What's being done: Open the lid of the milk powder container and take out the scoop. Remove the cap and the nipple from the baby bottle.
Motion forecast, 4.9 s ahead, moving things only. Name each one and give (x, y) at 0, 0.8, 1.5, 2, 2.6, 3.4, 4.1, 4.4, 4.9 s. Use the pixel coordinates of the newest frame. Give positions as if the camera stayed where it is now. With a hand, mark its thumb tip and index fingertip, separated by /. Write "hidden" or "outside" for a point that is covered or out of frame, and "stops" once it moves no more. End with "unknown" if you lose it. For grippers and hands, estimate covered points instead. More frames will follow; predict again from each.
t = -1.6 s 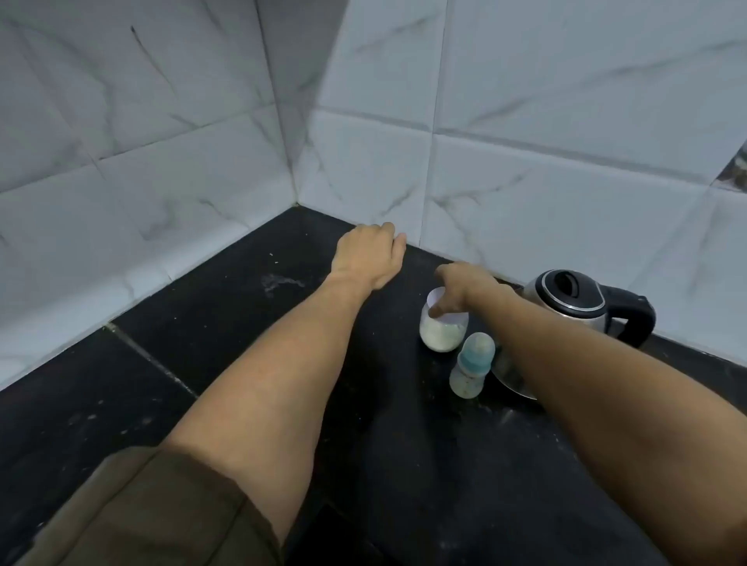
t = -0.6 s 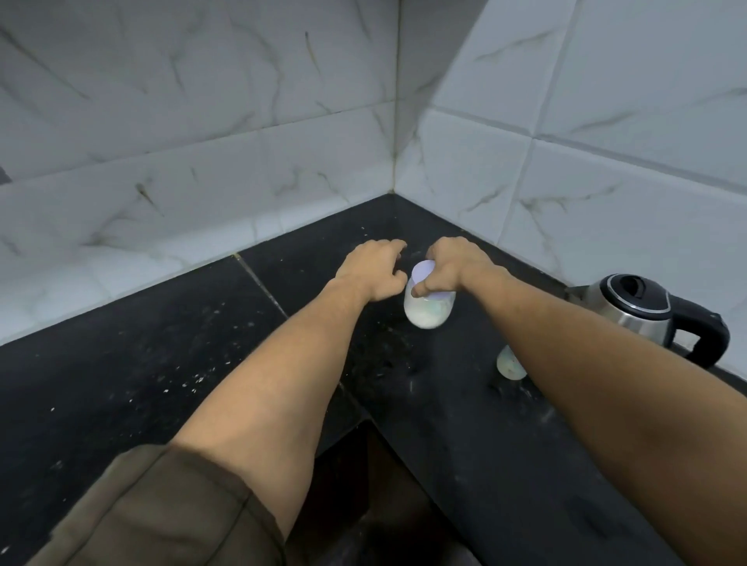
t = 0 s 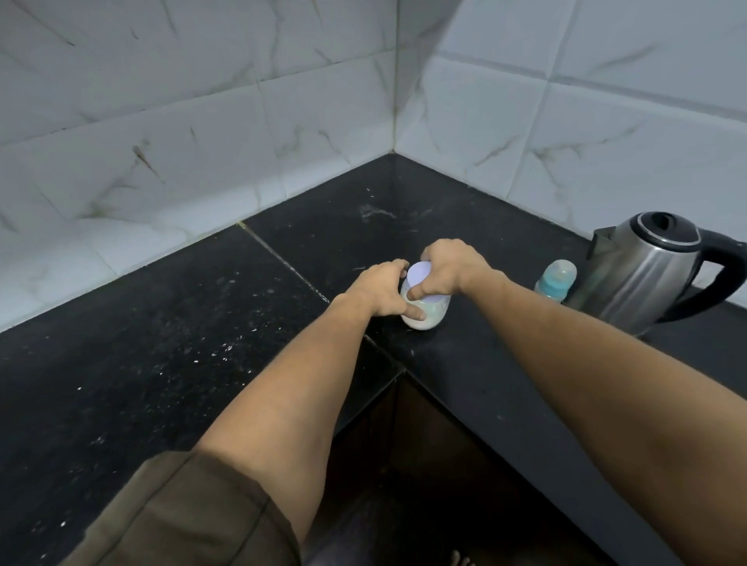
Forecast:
round lavender lid: (425, 278) (424, 290) (425, 287) (424, 287) (424, 289) (397, 247) (358, 280) stops
left hand: (422, 318)/(408, 276) (440, 325)/(420, 307) (439, 325)/(419, 301) (438, 327)/(418, 305) (439, 328)/(420, 304) (438, 329)/(423, 296) (435, 327)/(421, 297) (440, 328)/(421, 300) (452, 266)/(411, 225)
right hand: (412, 299)/(428, 279) (408, 308)/(431, 293) (410, 300)/(441, 285) (406, 310)/(434, 288) (433, 309)/(414, 285) (401, 256)/(410, 243) (412, 260)/(424, 260) (440, 282)/(439, 288) (549, 263)/(554, 247)

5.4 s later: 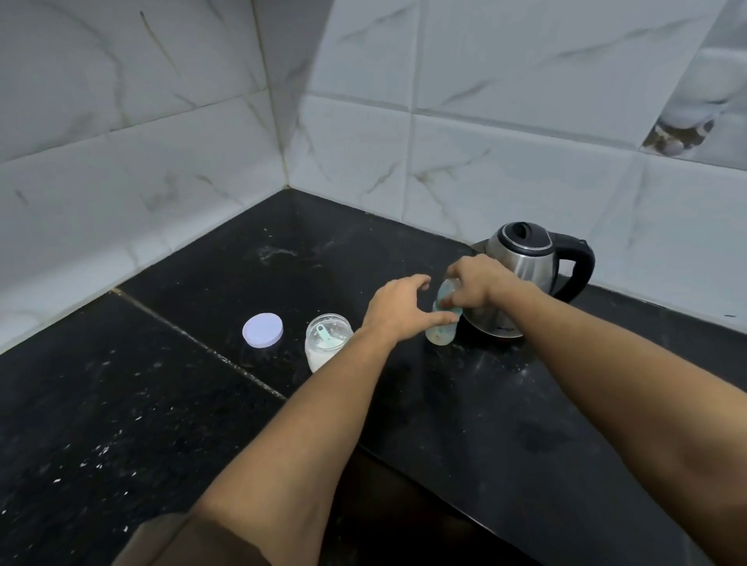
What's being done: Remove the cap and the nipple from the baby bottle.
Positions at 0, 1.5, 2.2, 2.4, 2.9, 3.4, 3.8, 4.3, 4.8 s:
clear baby bottle: (442, 326) (429, 366) (439, 376) (438, 373) (429, 366) (421, 352) (416, 345) (420, 344) (420, 333)
translucent dome bottle cap: (451, 289) (484, 305) (506, 409) stops
nipple with teal ring: (446, 302) (437, 319) (442, 329) (446, 326) (442, 319) (437, 309) (434, 307) (438, 304) (473, 310)
left hand: (456, 315)/(426, 275) (451, 340)/(432, 326) (459, 355)/(435, 331) (461, 353)/(434, 325) (458, 344)/(434, 322) (447, 337)/(429, 315) (444, 335)/(424, 306) (450, 335)/(432, 310) (443, 331)/(420, 313)
right hand: (442, 305)/(448, 287) (489, 318)/(481, 297) (509, 412)/(507, 393) (467, 339)/(476, 312) (426, 318)/(458, 324) (447, 327)/(420, 288) (440, 323)/(425, 286) (436, 321)/(434, 282) (473, 323)/(473, 297)

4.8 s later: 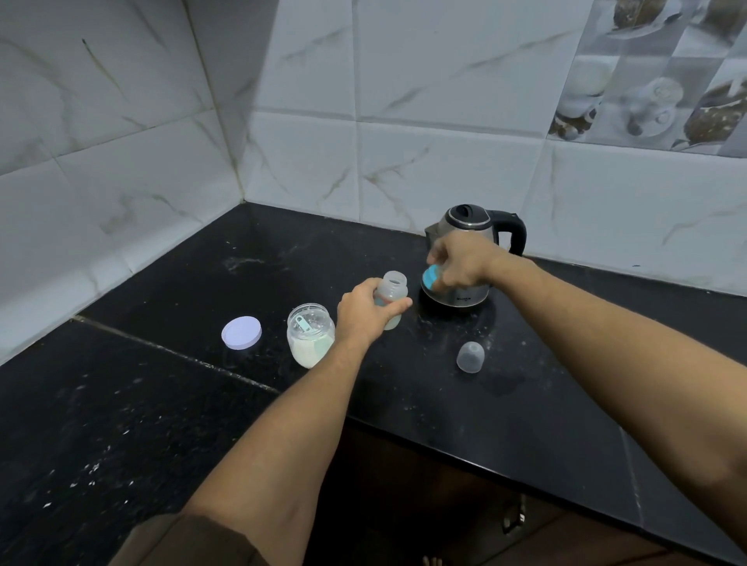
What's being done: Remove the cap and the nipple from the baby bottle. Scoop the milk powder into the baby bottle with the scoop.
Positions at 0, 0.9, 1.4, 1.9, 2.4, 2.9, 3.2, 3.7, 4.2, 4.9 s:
clear milk powder jar: (310, 335) (310, 335) (310, 335) (310, 335) (314, 339) (299, 318) (287, 313) (284, 305) stops
small pale green scoop: (303, 324) (303, 324) (303, 324) (303, 324) (303, 324) (296, 309) (291, 310) (289, 299) (295, 290) (300, 286)
clear baby bottle: (391, 301) (397, 334) (389, 341) stops
nipple with teal ring: (433, 278) (460, 391) stops
left hand: (410, 301)/(388, 291) (416, 333)/(395, 323) (414, 320)/(369, 289) (309, 320)/(272, 286) (328, 349)/(305, 318) (317, 328)/(305, 308) (306, 325)/(290, 304) (305, 319)/(289, 290) (301, 315)/(286, 288) (304, 310)/(282, 282)
right hand: (434, 288)/(431, 268) (448, 394)/(462, 365) (434, 323)/(432, 312) (325, 305)/(322, 313) (310, 326)/(319, 325) (310, 314)/(316, 312) (292, 297)/(289, 300) (301, 306)/(306, 308) (300, 284)/(303, 289) (307, 284)/(311, 287)

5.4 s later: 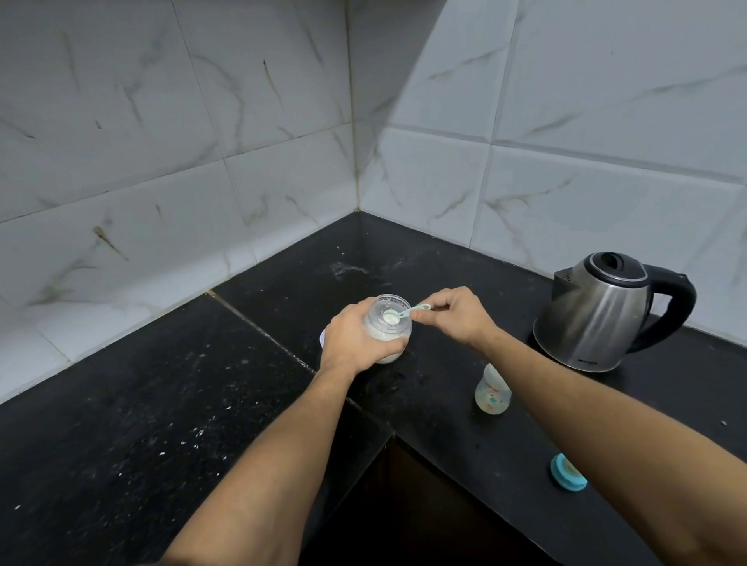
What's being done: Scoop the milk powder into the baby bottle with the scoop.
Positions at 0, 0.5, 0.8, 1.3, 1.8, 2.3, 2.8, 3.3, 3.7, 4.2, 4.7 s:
clear milk powder jar: (388, 329) (388, 347) (385, 357) stops
small pale green scoop: (403, 313) (411, 317) (430, 315) (482, 305) (519, 349) (519, 342) (521, 315) (529, 309) (533, 313) (528, 330) (514, 318)
clear baby bottle: (493, 392) (493, 392) (493, 392) (493, 392) (493, 392) (501, 377) (499, 343) (504, 333) (507, 336) (479, 372) (473, 375)
left hand: (406, 339)/(387, 304) (406, 358)/(386, 327) (407, 372)/(382, 342) (484, 351)/(423, 281) (519, 408)/(473, 349) (512, 386)/(494, 364) (511, 352)/(495, 325) (517, 344)/(503, 315) (521, 347)/(505, 319) (498, 389)/(477, 363) (493, 397)/(457, 346)
right hand: (411, 313)/(413, 314) (423, 315)/(424, 322) (445, 315)/(445, 322) (502, 311)/(500, 317) (538, 354)/(537, 360) (538, 345)/(535, 351) (534, 324)/(531, 319) (542, 319)/(538, 313) (548, 321)/(544, 315) (548, 335)/(544, 340) (531, 318)/(528, 323)

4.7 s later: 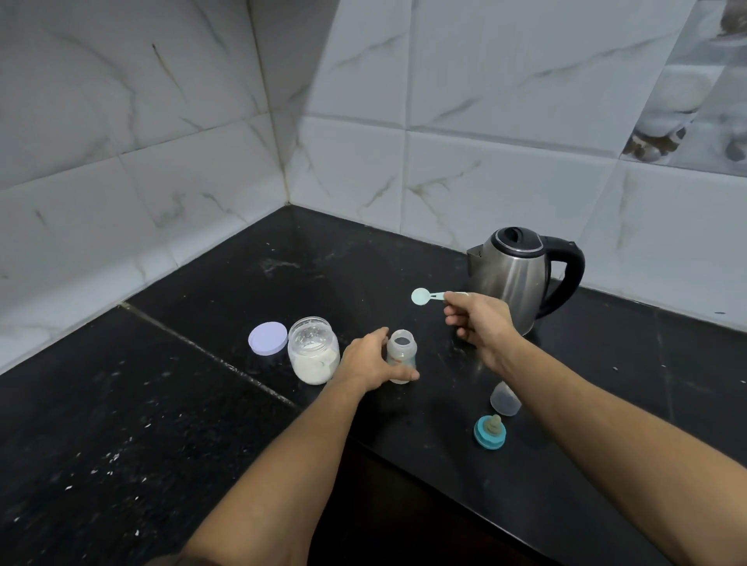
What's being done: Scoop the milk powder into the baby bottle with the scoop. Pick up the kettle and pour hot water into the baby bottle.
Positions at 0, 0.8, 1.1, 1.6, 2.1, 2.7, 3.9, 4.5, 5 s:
small pale green scoop: (430, 296) (311, 327) (310, 338) (310, 340) (310, 343) (310, 343) hidden hidden hidden
clear baby bottle: (402, 356) (399, 364) (399, 364) (399, 364) (399, 364) (399, 364) (399, 364) (401, 357) (400, 321)
steel electric kettle: (511, 281) (511, 281) (511, 281) (511, 281) (511, 281) (513, 287) (493, 233) (485, 270) (488, 274)
left hand: (418, 375)/(385, 330) (274, 299)/(263, 281) (288, 290)/(274, 266) (400, 254)/(392, 236) (476, 248)/(467, 268) (472, 255)/(458, 252) (382, 291)/(390, 272) (407, 377)/(396, 343) (411, 323)/(395, 309)
right hand: (445, 295)/(442, 300) (317, 324)/(329, 329) (319, 334)/(322, 337) (442, 231)/(436, 242) (541, 236)/(558, 233) (553, 237)/(566, 278) (549, 165)/(569, 201) (538, 201)/(562, 230) (537, 204)/(560, 232)

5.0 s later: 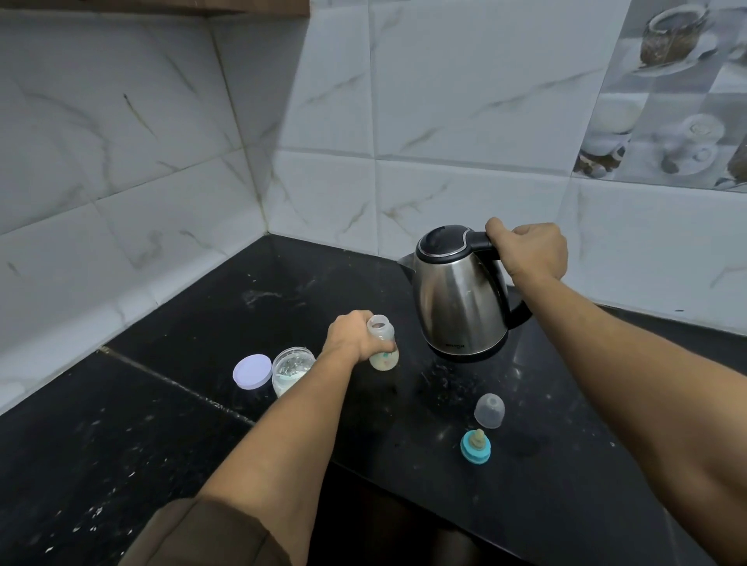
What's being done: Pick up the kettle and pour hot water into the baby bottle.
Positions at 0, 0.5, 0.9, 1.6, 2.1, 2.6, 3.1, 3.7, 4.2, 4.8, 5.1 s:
clear baby bottle: (382, 343) (366, 305) (357, 301) (356, 288) (359, 291) (363, 293) (367, 294) (371, 293) stops
steel electric kettle: (459, 294) (438, 271) (429, 270) (432, 269) (436, 270) (439, 270) (445, 271) (448, 271) stops
left hand: (391, 345)/(376, 332) (378, 303)/(362, 297) (369, 303)/(355, 293) (367, 296)/(357, 279) (368, 303)/(360, 283) (370, 304)/(364, 286) (373, 306)/(369, 288) (378, 307)/(373, 288) stops
right hand: (496, 227)/(519, 251) (463, 193)/(493, 212) (441, 192)/(472, 207) (429, 193)/(456, 205) (422, 195)/(450, 209) (422, 197)/(450, 208) (427, 198)/(455, 209) (431, 197)/(457, 212) (436, 199)/(461, 213) stops

